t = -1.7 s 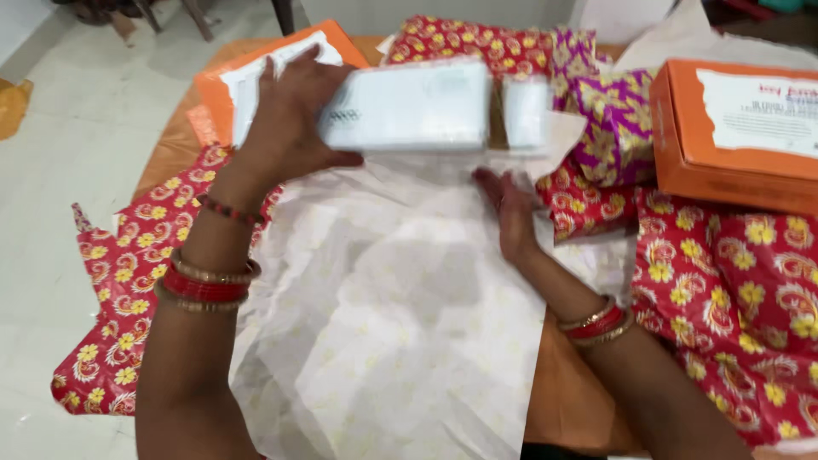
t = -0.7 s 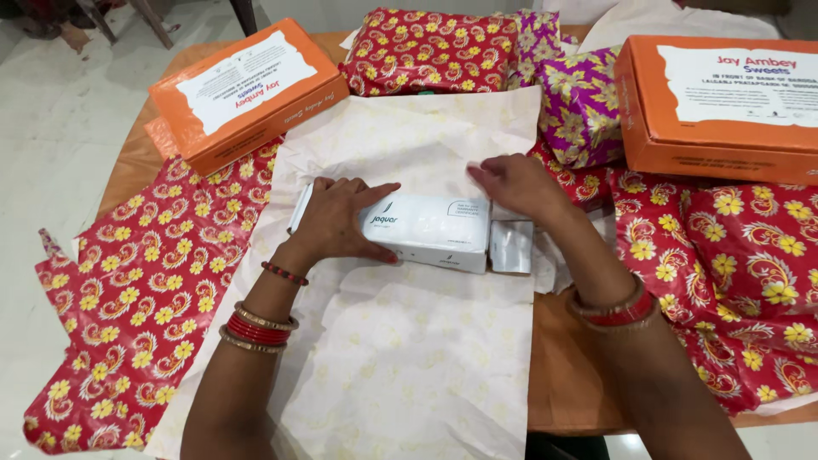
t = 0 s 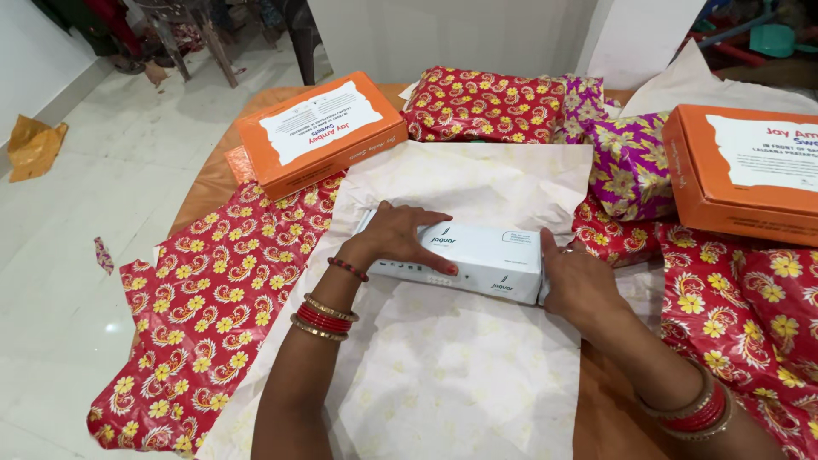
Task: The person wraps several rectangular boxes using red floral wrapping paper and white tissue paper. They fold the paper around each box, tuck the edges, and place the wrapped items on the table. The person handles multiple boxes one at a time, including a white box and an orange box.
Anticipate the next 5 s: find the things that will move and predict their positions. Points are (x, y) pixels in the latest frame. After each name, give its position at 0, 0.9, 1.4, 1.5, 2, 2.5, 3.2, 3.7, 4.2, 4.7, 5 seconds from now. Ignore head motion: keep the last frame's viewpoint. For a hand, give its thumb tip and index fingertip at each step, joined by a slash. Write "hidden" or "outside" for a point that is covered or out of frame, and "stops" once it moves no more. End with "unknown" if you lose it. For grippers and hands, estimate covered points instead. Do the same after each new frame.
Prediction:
white Jaquar box: (454, 253) (456, 253) (446, 256) (441, 255) (437, 254) (439, 258) (441, 257) (381, 226) hidden hidden hidden
red floral wrapping paper with white underside: (441, 313) (441, 313) (441, 313) (441, 313) (441, 313) (441, 330) (445, 335) (455, 319) (485, 232) (457, 192) (455, 201)
left hand: (450, 280)/(447, 222) (449, 283)/(448, 223) (450, 291)/(445, 228) (448, 287)/(445, 225) (484, 449)/(474, 388) outside outside (530, 280)/(545, 273) (560, 147)/(587, 121) (491, 245)/(490, 204) (498, 247)/(489, 212)
right hand: (560, 298)/(550, 230) (548, 248)/(545, 238) (490, 269)/(499, 250) (476, 300)/(501, 244) (480, 294)/(498, 246) (483, 295)/(499, 245) (515, 254)/(496, 244) (535, 255)/(511, 248) (552, 227)/(545, 242) (550, 230)/(547, 252) (563, 240)/(599, 193)

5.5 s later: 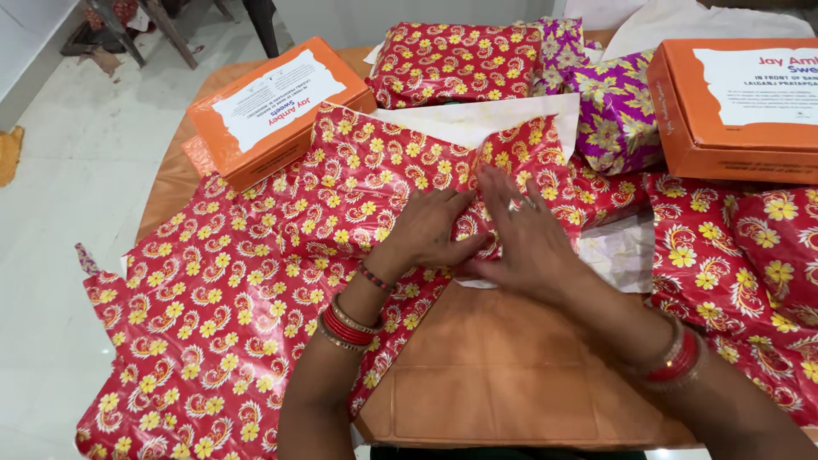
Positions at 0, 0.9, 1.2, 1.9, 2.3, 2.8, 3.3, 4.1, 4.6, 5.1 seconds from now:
red floral wrapping paper with white underside: (432, 181) (425, 207) (433, 202) (431, 204) (440, 222) (430, 261) (416, 266) (433, 219) (427, 230) (419, 202)
left hand: (484, 235)/(470, 199) (360, 195)/(330, 224) (420, 237)/(401, 203) (426, 243)/(392, 231) (427, 290)/(393, 230) (389, 318)/(373, 256) (302, 261)/(279, 287) (440, 265)/(435, 198) (447, 248)/(438, 230) (441, 242)/(425, 165)
right hand: (463, 272)/(490, 174) (479, 276)/(486, 208) (485, 261)/(480, 200) (468, 280)/(494, 216) (477, 307)/(496, 221) (478, 324)/(498, 248) (501, 318)/(493, 244) (477, 264)/(486, 182) (478, 248)/(463, 201) (465, 215)/(432, 147)

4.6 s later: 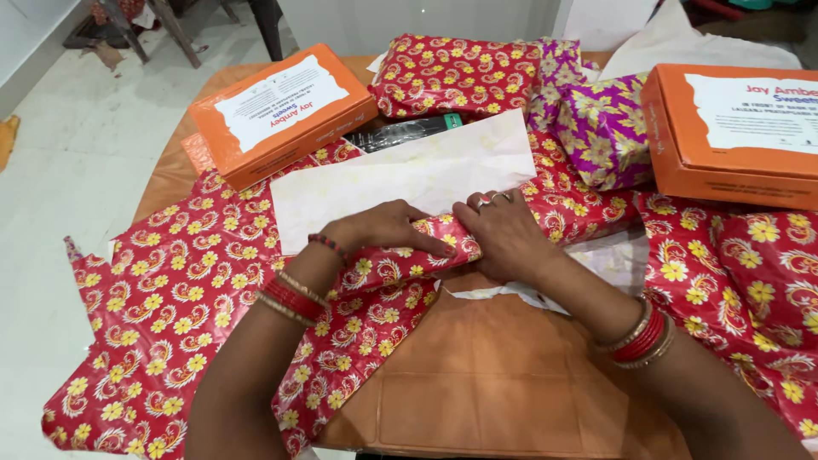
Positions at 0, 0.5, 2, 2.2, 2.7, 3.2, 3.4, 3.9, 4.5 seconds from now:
red floral wrapping paper with white underside: (422, 236) (414, 209) (417, 193) (421, 192) (415, 193) (412, 190) (405, 188) (441, 148) (480, 181)
left hand: (440, 255)/(433, 237) (435, 249)/(423, 172) (423, 226)/(400, 155) (422, 230)/(399, 158) (421, 228)/(398, 158) (418, 227)/(397, 158) (416, 221)/(394, 154) (437, 201)/(396, 126) (423, 258)/(444, 174)
right hand: (471, 257)/(459, 210) (460, 224)/(431, 155) (479, 217)/(478, 206) (488, 210)/(483, 205) (487, 212)/(480, 207) (484, 209)/(478, 205) (482, 206)/(475, 204) (482, 221)/(489, 179) (537, 256)/(550, 186)

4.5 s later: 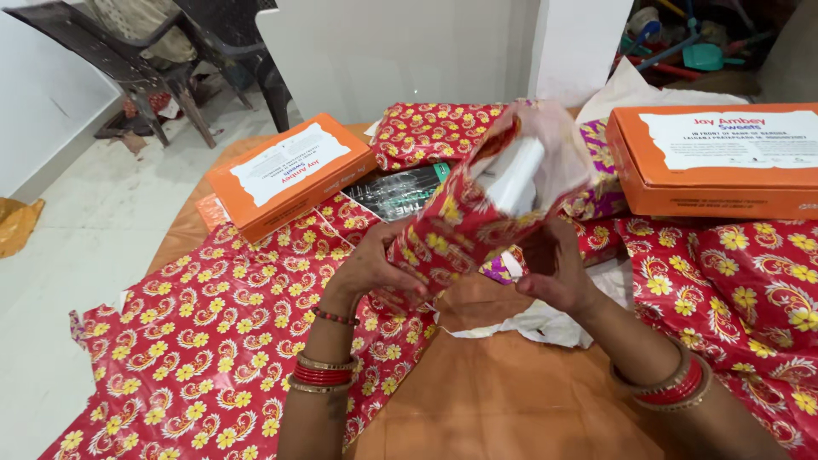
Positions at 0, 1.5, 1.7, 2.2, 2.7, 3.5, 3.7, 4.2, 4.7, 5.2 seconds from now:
white Jaquar box: (509, 181) (347, 187) (338, 195) (340, 226) (349, 224) hidden hidden hidden hidden hidden
red floral wrapping paper with white underside: (470, 224) (381, 233) (374, 244) (369, 258) (374, 247) (384, 245) (376, 255) (326, 259) (424, 263) (460, 227)
left hand: (425, 296)/(439, 221) (350, 203)/(337, 169) (347, 209)/(335, 179) (346, 218)/(341, 211) (328, 239)/(338, 172) (406, 207)/(362, 162) (367, 210)/(326, 177) (263, 225)/(232, 205) (293, 245)/(321, 247) (405, 253)/(408, 272)
right hand: (528, 286)/(533, 224) (387, 219)/(393, 159) (407, 242)/(426, 147) (356, 294)/(378, 164) (364, 256)/(385, 193) (391, 270)/(415, 173) (401, 301)/(402, 227) (397, 326)/(388, 267) (446, 272)/(448, 205) (383, 194)/(448, 153)

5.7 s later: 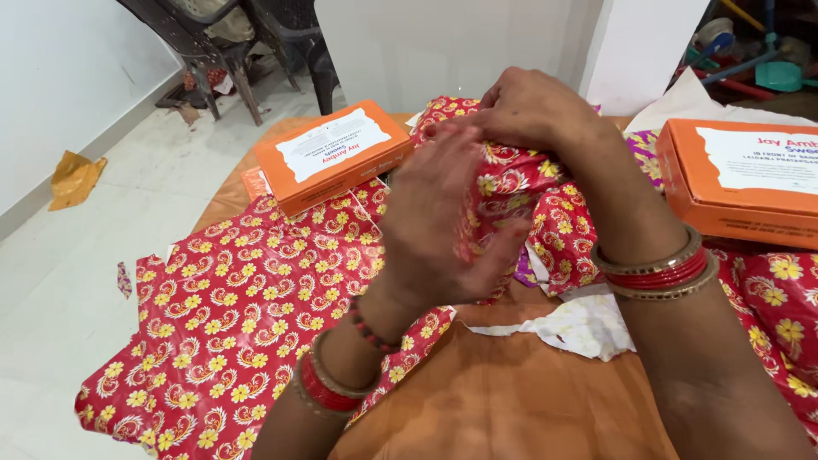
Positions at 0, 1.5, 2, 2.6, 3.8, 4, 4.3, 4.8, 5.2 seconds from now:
red floral wrapping paper with white underside: (501, 198) (497, 214) (503, 216) (510, 244) (581, 209) (566, 156) (511, 73) (495, 104) (492, 116)
left hand: (497, 216)/(460, 158) (463, 175)/(461, 176) (455, 149)/(460, 170) (474, 158)/(413, 101) (512, 299)/(502, 246) (491, 248)/(473, 200) (415, 127)/(395, 81) (427, 114)/(417, 79) (433, 144)/(428, 101)
right hand: (444, 126)/(492, 129) (503, 145)/(491, 105) (504, 134)/(501, 112) (521, 165)/(498, 136) (685, 126)/(682, 140) (682, 68)/(682, 89) (646, 25)/(646, 53) (582, 83)/(592, 83) (571, 120)/(586, 108)

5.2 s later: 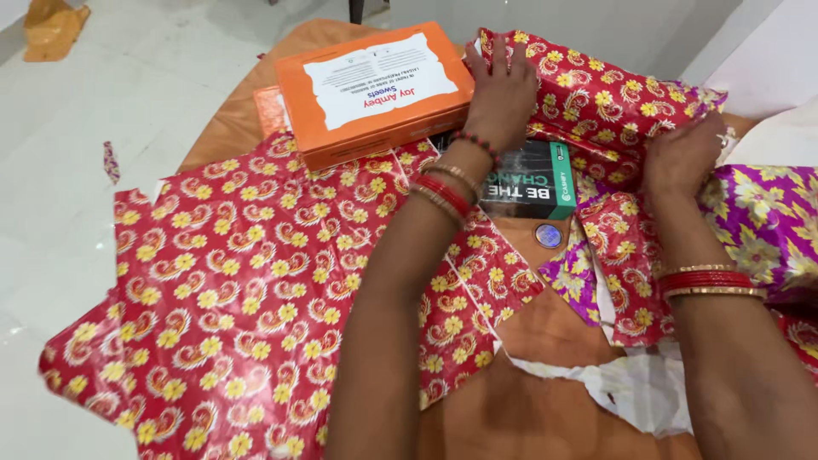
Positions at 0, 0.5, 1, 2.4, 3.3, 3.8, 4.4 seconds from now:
orange Jay Ambey sweets box: (374, 92) (374, 92) (374, 92) (379, 111) (399, 123) (395, 119) (330, 76)
red floral wrapping paper sheet: (300, 281) (300, 281) (300, 281) (300, 281) (300, 281) (328, 325) (494, 369)
left hand: (510, 121)/(521, 60) (431, 265)/(450, 216) (441, 286)/(444, 254) (368, 169)/(383, 124) (379, 193)/(376, 159) (361, 178)/(359, 142) (304, 162)/(287, 115)
right hand: (689, 129)/(715, 118) (625, 156)/(704, 113) (491, 288)/(500, 258) (495, 295)/(500, 264) (502, 277)/(514, 262) (515, 282)/(519, 272) (725, 243)/(751, 221)

